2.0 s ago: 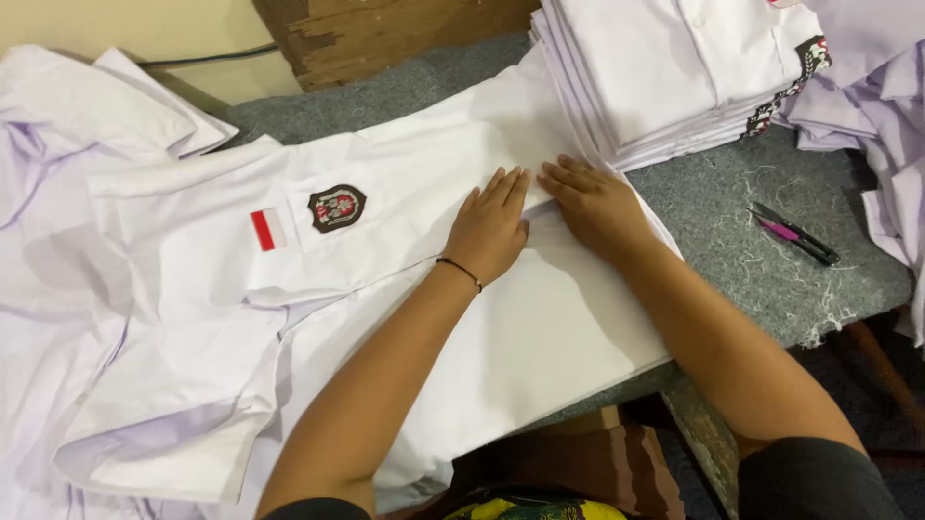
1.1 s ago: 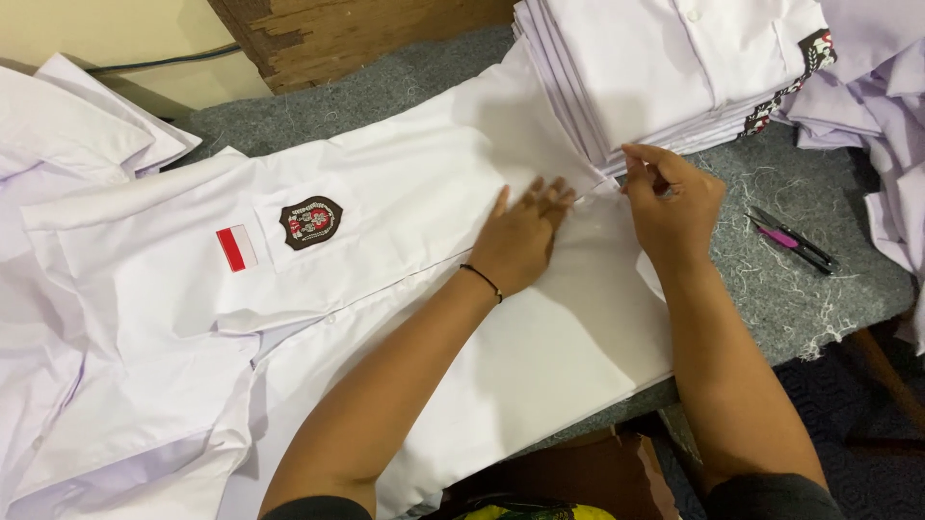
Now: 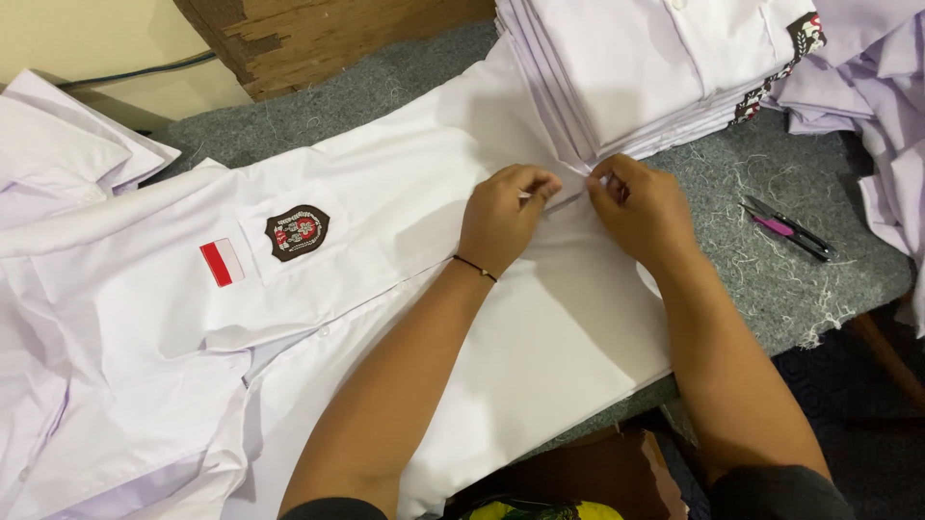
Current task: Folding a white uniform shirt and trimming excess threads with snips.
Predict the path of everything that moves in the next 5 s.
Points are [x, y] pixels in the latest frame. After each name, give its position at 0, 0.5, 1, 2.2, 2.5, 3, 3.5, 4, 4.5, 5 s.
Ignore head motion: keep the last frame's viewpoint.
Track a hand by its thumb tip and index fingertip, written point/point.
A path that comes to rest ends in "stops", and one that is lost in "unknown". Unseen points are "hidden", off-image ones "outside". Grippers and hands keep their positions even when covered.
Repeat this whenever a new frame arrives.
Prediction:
left hand: [556, 184]/[551, 184] [650, 425]/[652, 426] [530, 225]/[535, 196] [548, 176]/[540, 182] [538, 149]/[538, 166] [648, 222]/[689, 187] [610, 285]/[607, 278] [433, 305]/[420, 262] [433, 304]/[421, 259] [439, 295]/[424, 254]
right hand: [597, 185]/[596, 179] [597, 176]/[596, 177] [584, 182]/[593, 175] [589, 182]/[595, 176] [605, 156]/[606, 167] [765, 136]/[736, 138] [593, 174]/[593, 184] [506, 252]/[501, 205] [481, 242]/[484, 226] [490, 227]/[497, 226]

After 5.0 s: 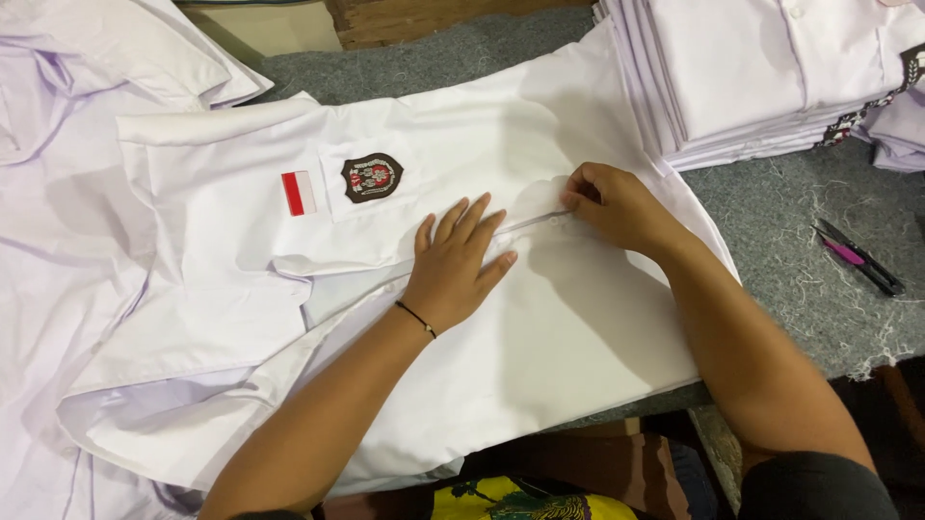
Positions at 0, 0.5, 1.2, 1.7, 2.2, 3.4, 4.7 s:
left hand: [513, 255]/[501, 217] [548, 217]/[553, 175] [534, 219]/[540, 184] [536, 220]/[537, 187] [516, 221]/[522, 177] [491, 206]/[501, 203] [533, 226]/[541, 204]

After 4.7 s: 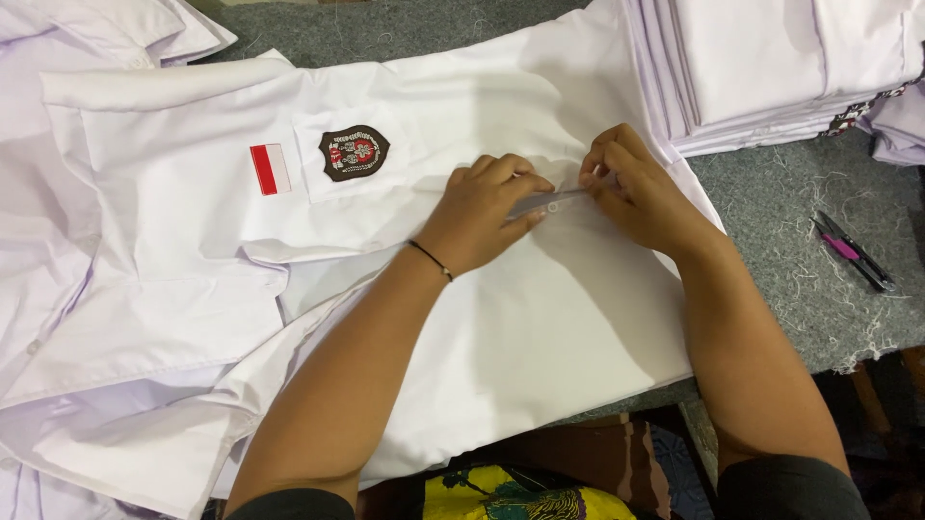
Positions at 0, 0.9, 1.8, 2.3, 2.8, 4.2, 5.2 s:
white uniform shirt with badge: [387, 257] [391, 258] [389, 262] [316, 319] [316, 305] [391, 259] [384, 265]
black and pink thread snips: [851, 251] [851, 251] [851, 251] [699, 138] [567, 171] [598, 216] [605, 235]
left hand: [536, 216]/[546, 191] [547, 219]/[552, 214] [558, 226]/[553, 220] [490, 250]/[484, 250] [419, 261]/[409, 220] [541, 235]/[543, 233] [542, 243]/[538, 256]
right hand: [583, 185]/[589, 182] [574, 204]/[581, 206] [639, 206]/[637, 195] [690, 149]/[702, 129] [567, 180]/[553, 168] [589, 228]/[576, 218] [600, 249]/[576, 234]

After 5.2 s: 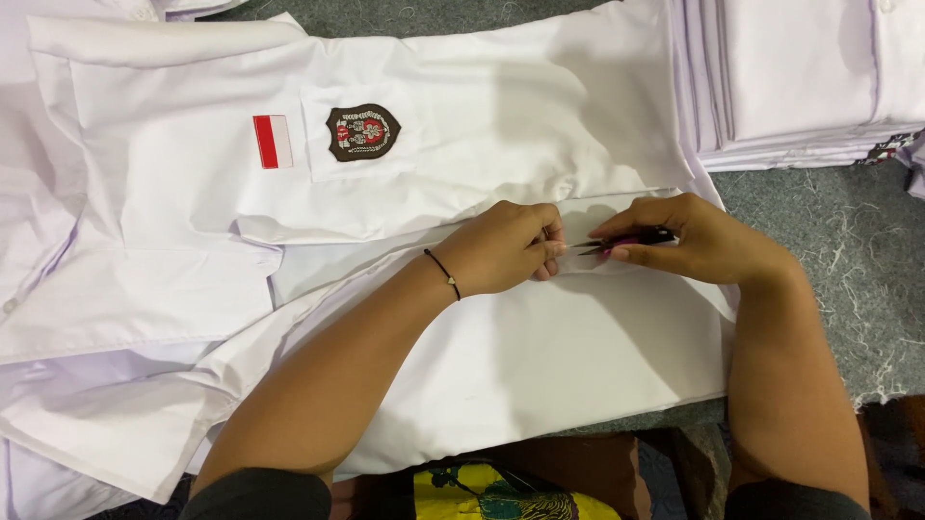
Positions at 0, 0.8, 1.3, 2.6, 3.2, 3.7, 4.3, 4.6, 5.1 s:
white uniform shirt with badge: [387, 250] [385, 251] [385, 252] [353, 244] [353, 273] [344, 283] [311, 293] [274, 293] [214, 306]
black and pink thread snips: [624, 241] [606, 254] [605, 254] [610, 207] [618, 195] [622, 187] [539, 186] [253, 295] [5, 321]
left hand: [558, 244]/[553, 257] [558, 243]/[553, 258] [536, 242]/[549, 254] [87, 366]/[125, 322] outside outside outside [17, 312]/outside outside
right hand: [619, 256]/[594, 237] [601, 270]/[579, 259] [600, 268]/[582, 258] [579, 226]/[584, 216] [599, 204]/[610, 205] [607, 193]/[616, 190] [525, 190]/[530, 177] [300, 288]/[287, 284] [120, 300]/[97, 299]

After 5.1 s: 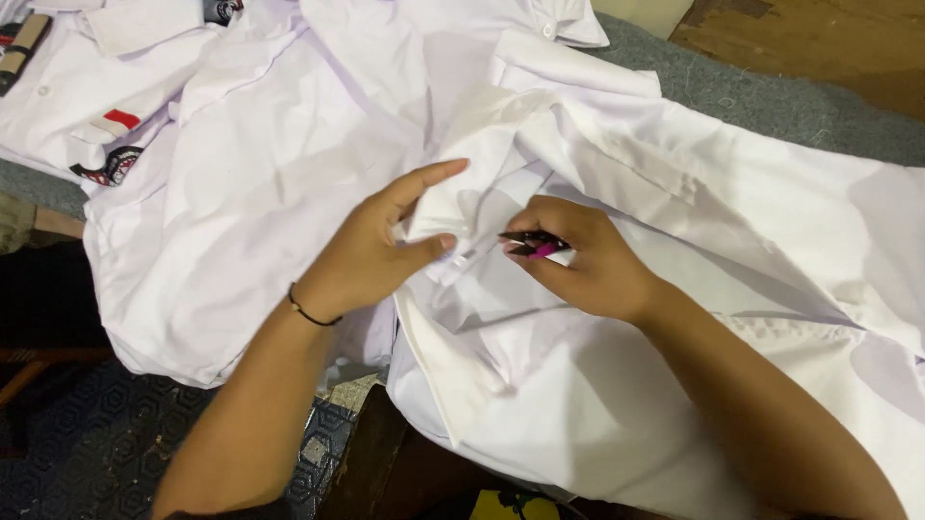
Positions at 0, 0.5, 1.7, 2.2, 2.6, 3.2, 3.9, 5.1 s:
white uniform shirt with badge: [636, 296] [645, 291] [656, 299] [651, 298] [651, 299] [651, 300] [655, 300] [671, 308]
black and pink thread snips: [536, 244] [525, 248] [546, 247] [536, 254] [531, 263] [532, 265] [543, 252] [747, 310]
left hand: [446, 239]/[460, 159] [482, 248]/[492, 175] [485, 256]/[498, 193] [480, 260]/[499, 205] [483, 267]/[506, 212] [485, 267]/[507, 214] [486, 268]/[506, 213] [466, 260]/[484, 203]
right hand: [516, 250]/[508, 242] [515, 251]/[505, 242] [527, 259]/[526, 241] [533, 268]/[517, 237] [530, 273]/[513, 249] [528, 273]/[510, 254] [540, 267]/[529, 242] [704, 311]/[709, 301]

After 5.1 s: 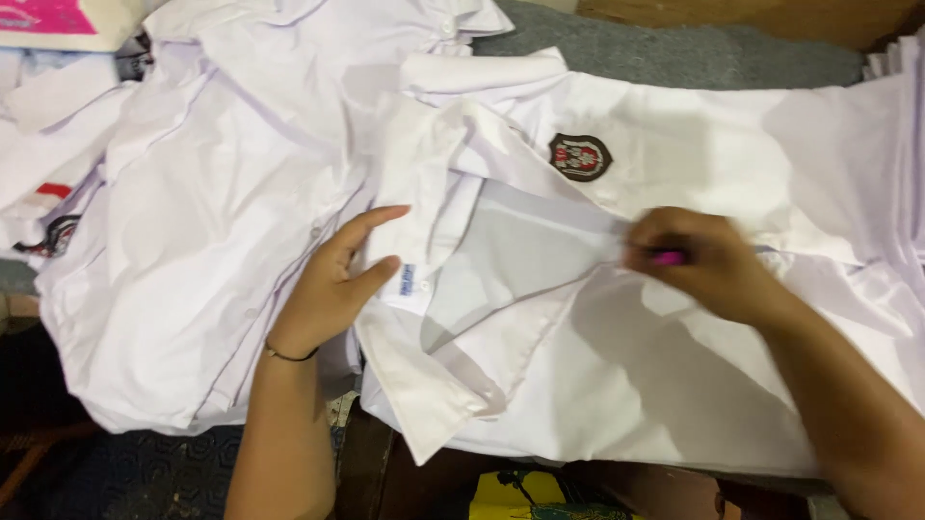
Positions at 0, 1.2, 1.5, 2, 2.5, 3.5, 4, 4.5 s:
white uniform shirt with badge: [593, 267] [638, 269] [635, 268] [611, 271] [608, 278] stops
black and pink thread snips: [662, 256] outside outside outside hidden hidden hidden hidden
left hand: [394, 261]/[403, 204] [352, 311]/[329, 241] [328, 367]/[386, 329] [291, 315]/[338, 285] [313, 313]/[262, 233] [443, 338]/[455, 312] [403, 317]/[420, 292] [408, 330]/[431, 314]
right hand: [632, 264]/[634, 254] outside outside outside outside [468, 245]/[471, 238] [497, 242]/[462, 225] [477, 317]/[476, 294]

